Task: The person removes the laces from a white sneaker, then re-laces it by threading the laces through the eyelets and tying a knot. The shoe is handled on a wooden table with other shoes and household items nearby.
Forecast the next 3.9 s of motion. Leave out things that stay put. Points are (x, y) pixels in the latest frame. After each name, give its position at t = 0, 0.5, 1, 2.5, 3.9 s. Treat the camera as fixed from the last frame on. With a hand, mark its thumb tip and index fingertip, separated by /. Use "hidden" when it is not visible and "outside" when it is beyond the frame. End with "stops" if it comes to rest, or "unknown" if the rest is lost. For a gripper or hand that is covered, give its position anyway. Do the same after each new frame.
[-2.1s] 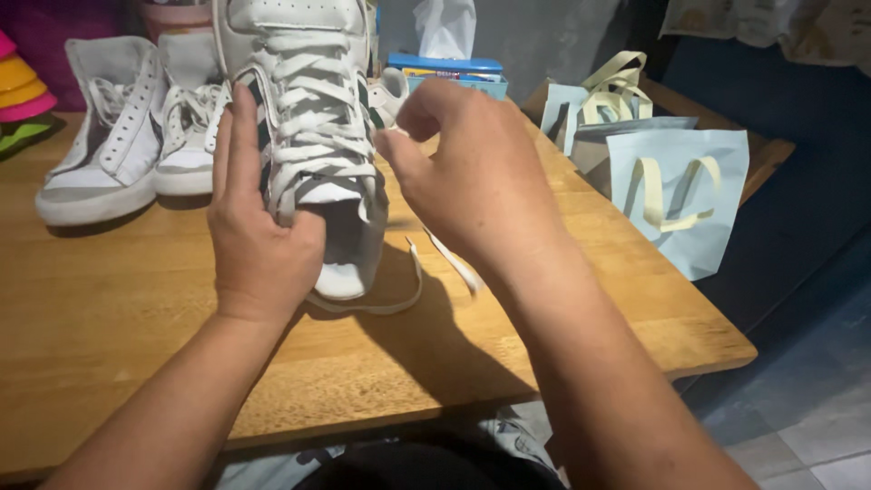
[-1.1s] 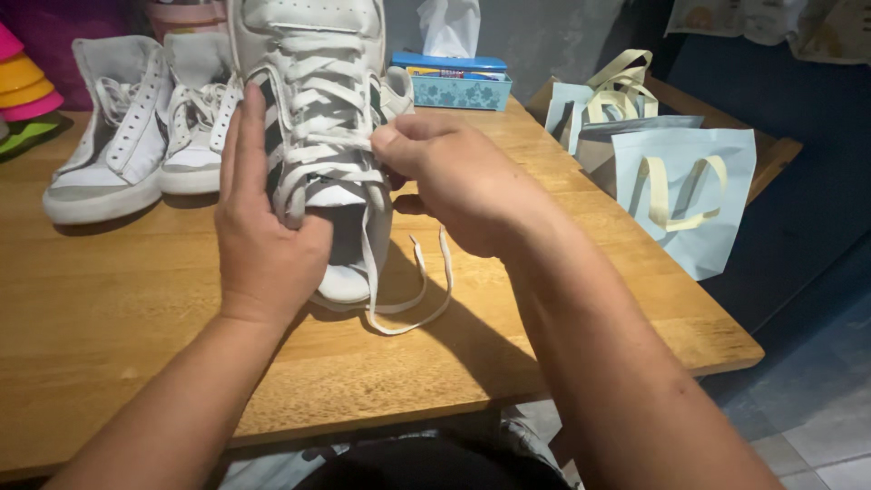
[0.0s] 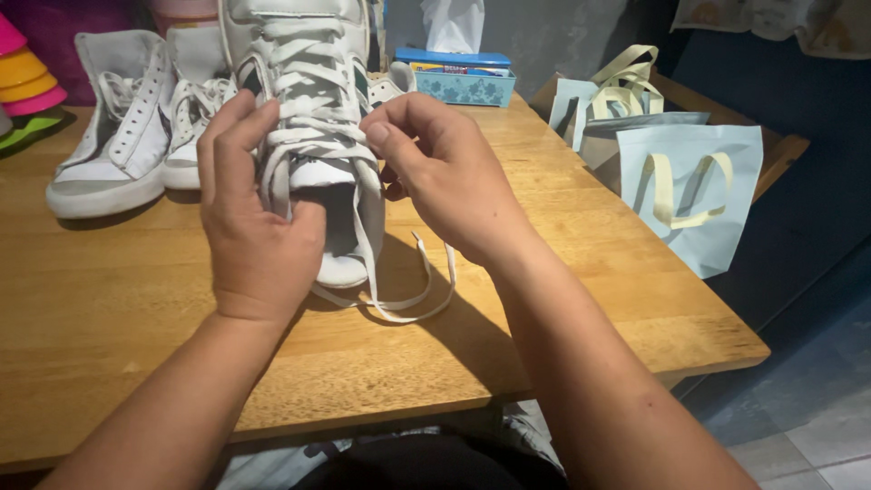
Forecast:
white sneaker with green stripes: (310, 131) (315, 138) (338, 128) (314, 141) (327, 139)
white shoelace: (324, 142) (331, 148) (352, 141) (322, 152) (340, 149)
left hand: (296, 190)/(274, 117) (310, 197)/(291, 137) (348, 154)/(337, 150) (279, 160)/(288, 156) (337, 175)/(323, 161)
right hand: (373, 125)/(369, 142) (370, 144)/(368, 151) (386, 146)/(379, 152) (348, 152)/(351, 151) (373, 133)/(360, 154)

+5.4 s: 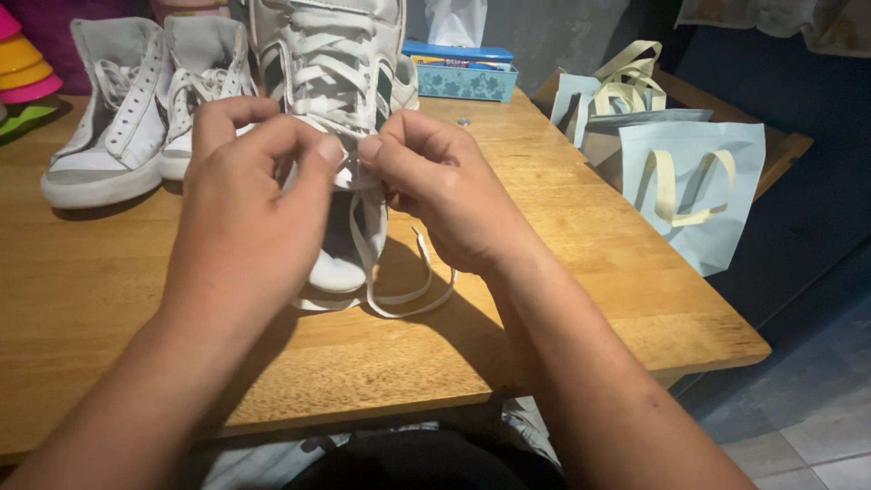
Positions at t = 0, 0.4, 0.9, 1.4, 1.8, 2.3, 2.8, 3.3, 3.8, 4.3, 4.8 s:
white sneaker with green stripes: (333, 125) (342, 126) (336, 130) (336, 127) (337, 127) (329, 128) (332, 127) (327, 123) (322, 124) (320, 126) (316, 129)
white shoelace: (346, 136) (339, 134) (333, 133) (327, 130) (332, 132) (332, 131) (343, 130) (346, 125) (340, 132) (331, 137) (326, 143)
left hand: (331, 154)/(321, 157) (335, 170)/(320, 155) (314, 161)/(285, 127) (313, 155)/(282, 120) (315, 154)/(284, 126) (300, 164)/(310, 101) (292, 163)/(304, 146) (343, 153)/(323, 150) (315, 134)/(292, 136) (292, 151)/(285, 173) (266, 130)/(289, 158)
right hand: (368, 144)/(384, 163) (350, 127)/(365, 145) (342, 133)/(360, 107) (350, 131)/(359, 129) (364, 114)/(376, 109) (359, 125)/(358, 104) (382, 142)/(391, 131) (377, 139)/(389, 121) (370, 141)/(380, 122) (380, 143)/(370, 124) (370, 144)/(367, 117)

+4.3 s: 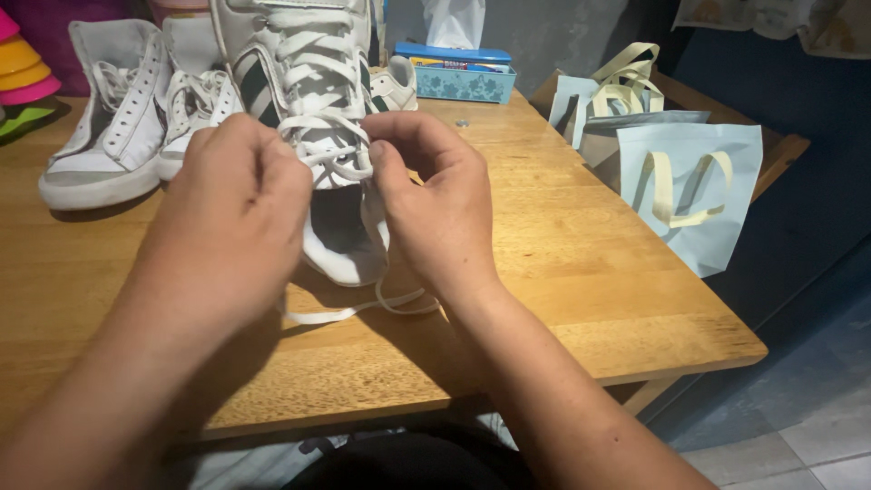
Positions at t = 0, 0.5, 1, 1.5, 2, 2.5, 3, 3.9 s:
white sneaker with green stripes: (316, 131) (311, 134) (307, 119) (307, 111) (332, 219) (325, 248) stops
white shoelace: (327, 142) (322, 147) (323, 133) (338, 119) (363, 121) (368, 140) (357, 145) (374, 150)
left hand: (288, 155)/(282, 177) (262, 134)/(285, 162) (333, 188)/(315, 177) (304, 172)/(324, 125) (351, 155)/(332, 153) (354, 123)/(365, 113) (296, 128)/(303, 128) (402, 109)/(401, 86)
right hand: (376, 147)/(366, 128) (366, 148)/(363, 122) (335, 159)/(329, 180) (367, 128)/(350, 149) (394, 70)/(386, 96) (385, 93)/(375, 129) (424, 155)/(412, 173) (384, 122)/(374, 141)

